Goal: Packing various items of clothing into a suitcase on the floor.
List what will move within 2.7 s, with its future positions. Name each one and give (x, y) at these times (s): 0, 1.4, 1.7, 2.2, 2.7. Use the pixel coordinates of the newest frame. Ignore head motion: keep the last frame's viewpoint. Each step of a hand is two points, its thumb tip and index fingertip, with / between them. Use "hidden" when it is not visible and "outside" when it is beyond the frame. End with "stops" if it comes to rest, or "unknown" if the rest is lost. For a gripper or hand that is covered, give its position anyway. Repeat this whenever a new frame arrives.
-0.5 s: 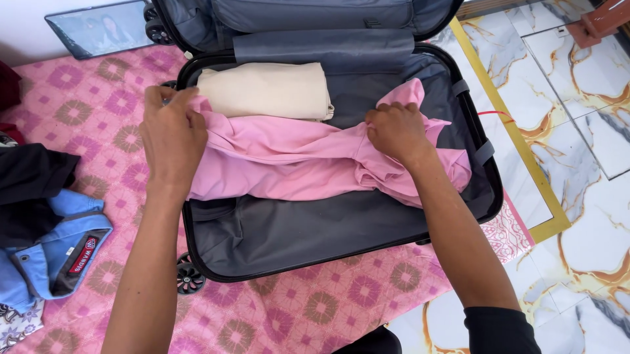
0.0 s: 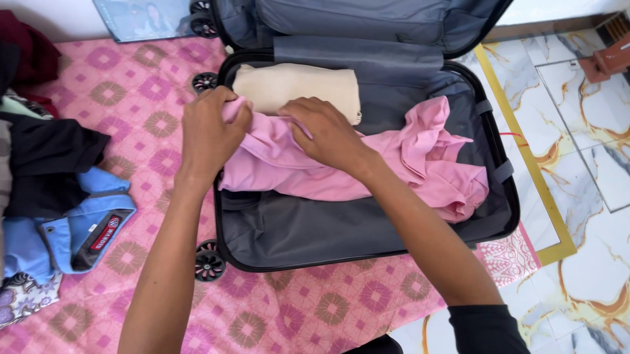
left hand: (246, 103)/(235, 102) (211, 101)/(212, 104) (221, 102)/(220, 112) (239, 136)/(239, 131) (219, 128)/(229, 105)
right hand: (290, 129)/(281, 115) (275, 116)/(267, 116) (275, 112)/(270, 116) (278, 108)/(274, 112) (274, 115)/(266, 107)

